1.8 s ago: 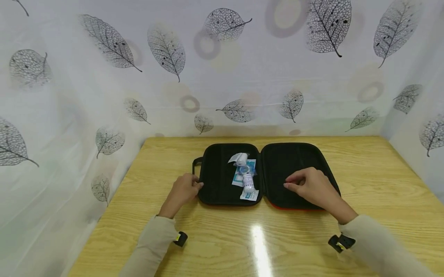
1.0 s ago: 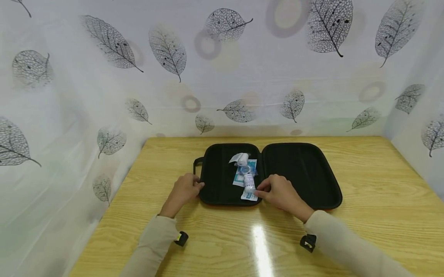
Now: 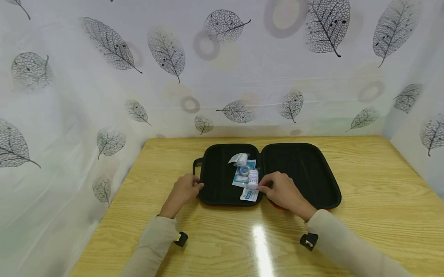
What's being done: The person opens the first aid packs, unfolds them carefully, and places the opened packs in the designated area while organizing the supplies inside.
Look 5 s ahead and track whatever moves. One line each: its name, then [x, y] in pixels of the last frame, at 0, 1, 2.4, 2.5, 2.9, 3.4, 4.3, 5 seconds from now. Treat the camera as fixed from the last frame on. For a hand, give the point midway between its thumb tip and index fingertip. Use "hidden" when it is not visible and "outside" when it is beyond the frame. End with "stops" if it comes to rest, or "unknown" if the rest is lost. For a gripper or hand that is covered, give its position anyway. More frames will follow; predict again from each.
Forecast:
wrapped bandage roll with printed label: [253, 178] [292, 156] [306, 157] [304, 157] [301, 158] [296, 162] [290, 164] [290, 164]
right hand: [259, 189] [299, 162] [314, 163] [311, 163] [306, 165] [304, 168] [300, 163] [258, 167]

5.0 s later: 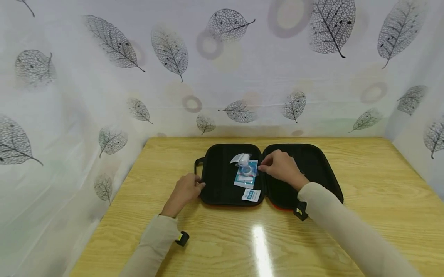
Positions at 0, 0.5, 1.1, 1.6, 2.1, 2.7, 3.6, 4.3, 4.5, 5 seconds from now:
wrapped white gauze roll: [243, 160] [244, 160] [244, 159] [250, 159] [271, 151] [305, 151] [314, 159] [307, 160] [304, 161] [300, 163]
right hand: [261, 168] [248, 166] [250, 164] [258, 160] [282, 153] [315, 154] [323, 164] [313, 169] [311, 170] [309, 172]

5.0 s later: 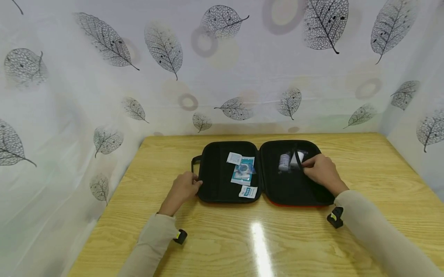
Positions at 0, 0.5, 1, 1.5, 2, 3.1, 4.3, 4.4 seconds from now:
right hand: [305, 168] [304, 169] [305, 170] [295, 160] [272, 165] [251, 173] [247, 172] [248, 170]

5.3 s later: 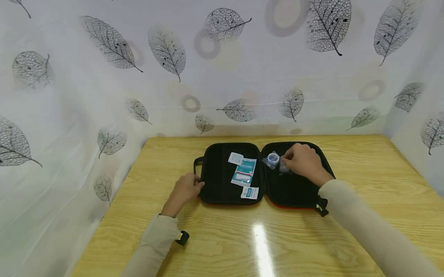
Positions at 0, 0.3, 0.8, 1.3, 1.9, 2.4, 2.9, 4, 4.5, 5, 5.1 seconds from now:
tape roll in clear wrapper: [273, 158] [295, 159] [318, 164] [320, 169] [312, 178] [308, 181] [302, 189] stops
left hand: [203, 185] [203, 185] [203, 184] [203, 184] [203, 185] [203, 184] [203, 185] [205, 175] [222, 164] [231, 162] [232, 162]
right hand: [283, 160] [304, 163] [328, 170] [330, 175] [322, 187] [317, 192] [316, 192] [329, 173] stops

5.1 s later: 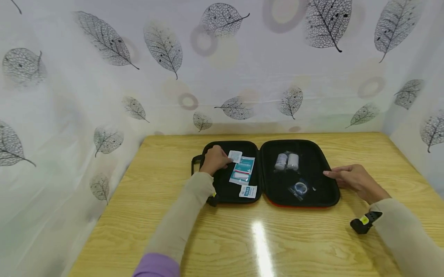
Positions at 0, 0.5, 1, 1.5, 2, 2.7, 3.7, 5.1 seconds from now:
small white square sachet: [235, 156] [236, 157] [236, 157] [226, 151] [213, 151] [221, 156] [228, 159] [228, 158]
left hand: [230, 161] [229, 162] [228, 162] [220, 155] [207, 155] [213, 161] [220, 162] [236, 180]

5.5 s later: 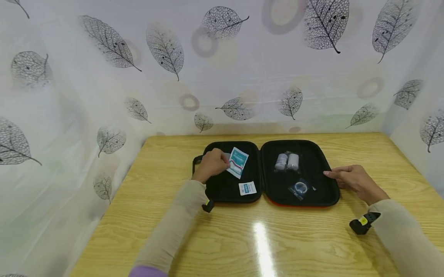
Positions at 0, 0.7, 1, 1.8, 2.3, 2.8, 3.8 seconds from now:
teal and white flat packet: [237, 162] [208, 161] [203, 163] [205, 169] [206, 171] [208, 173] [225, 172]
left hand: [228, 165] [197, 152] [192, 154] [195, 159] [199, 161] [199, 163] [213, 163]

